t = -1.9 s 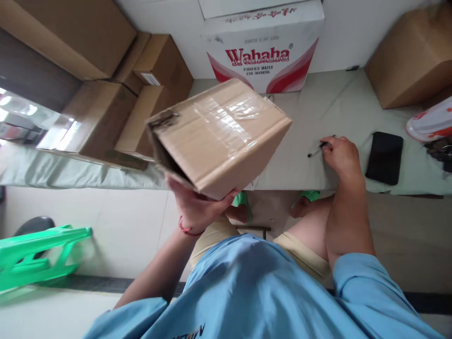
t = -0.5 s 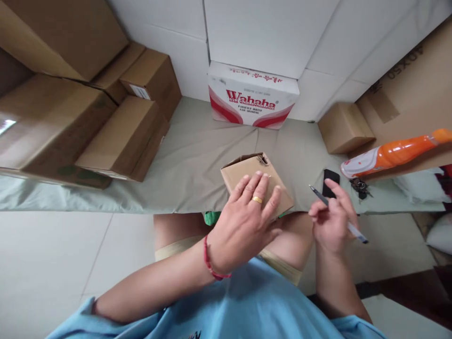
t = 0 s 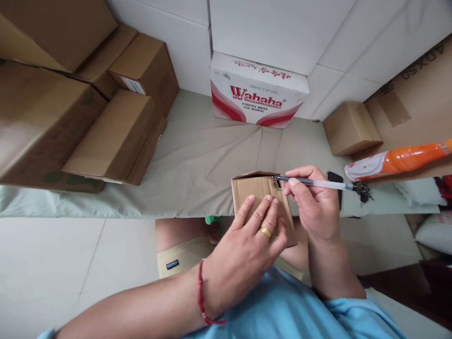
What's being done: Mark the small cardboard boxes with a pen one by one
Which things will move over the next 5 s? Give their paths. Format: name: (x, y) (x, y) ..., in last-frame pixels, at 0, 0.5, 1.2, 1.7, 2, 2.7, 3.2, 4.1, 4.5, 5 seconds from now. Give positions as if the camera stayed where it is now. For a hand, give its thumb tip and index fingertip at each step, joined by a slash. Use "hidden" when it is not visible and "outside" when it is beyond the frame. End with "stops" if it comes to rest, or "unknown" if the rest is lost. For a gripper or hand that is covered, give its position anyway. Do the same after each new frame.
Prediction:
black and white pen: (316, 183) (311, 180) (306, 180) (319, 188) (318, 177) (299, 182) stops
black smartphone: (336, 184) (336, 184) (336, 184) (336, 184) (336, 184) (335, 185) (329, 193) (307, 197) (307, 198) (313, 197)
left hand: (276, 241)/(281, 224) (283, 242)/(291, 227) (284, 243)/(294, 228) (284, 240)/(297, 222) (280, 238)/(290, 225) (279, 234)/(286, 226) (278, 233)/(287, 225) (286, 232)/(290, 222) (285, 229)/(288, 224) (288, 229)/(288, 222)
right hand: (289, 179)/(286, 177) (292, 178)/(286, 181) (289, 176)/(285, 180) (299, 182)/(293, 186) (314, 174)/(311, 172) (323, 190)/(350, 195) (319, 195)/(340, 199) (292, 214)/(317, 193) (291, 215)/(316, 193) (296, 212)/(323, 192)

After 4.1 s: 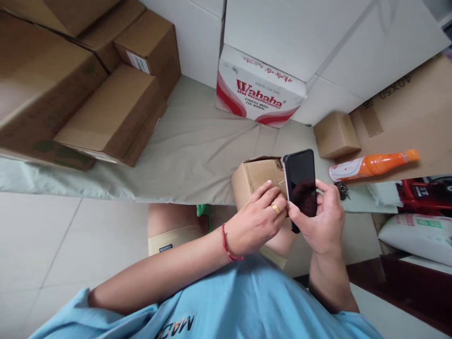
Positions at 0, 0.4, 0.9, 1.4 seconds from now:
black smartphone: (301, 186) (301, 187) (305, 187) (312, 192)
right hand: (288, 199)/(310, 182) (287, 200)/(309, 182) (291, 198)/(315, 183) (303, 193)/(318, 195)

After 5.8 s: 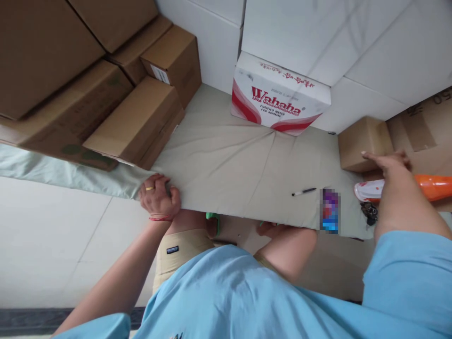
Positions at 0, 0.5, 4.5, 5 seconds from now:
small cardboard box with corner hole: (364, 144) hidden hidden (260, 227)

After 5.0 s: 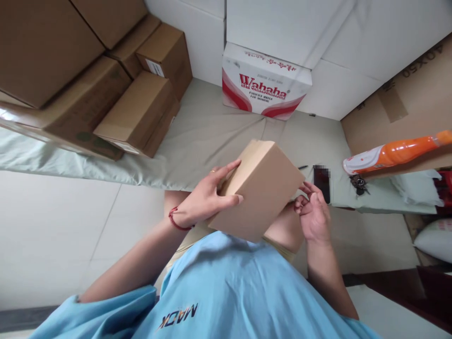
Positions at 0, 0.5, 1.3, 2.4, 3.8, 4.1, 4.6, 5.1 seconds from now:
small cardboard box with corner hole: (256, 190) (256, 189) (265, 175) (254, 170) (247, 170) stops
black and white pen: (302, 168) (302, 168) (302, 168) (335, 141) (262, 135) (261, 136) (265, 135) (266, 132)
left hand: (243, 199)/(241, 162) (260, 178)/(248, 174) (239, 172)/(249, 151) (263, 203)/(276, 185) (264, 197)/(270, 185) stops
right hand: (311, 192)/(304, 184) (277, 194)/(286, 174) (279, 204)/(285, 189) (323, 135)/(321, 137) (246, 143)/(246, 149) (246, 143)/(246, 150) (249, 138)/(251, 146) (250, 135)/(248, 142)

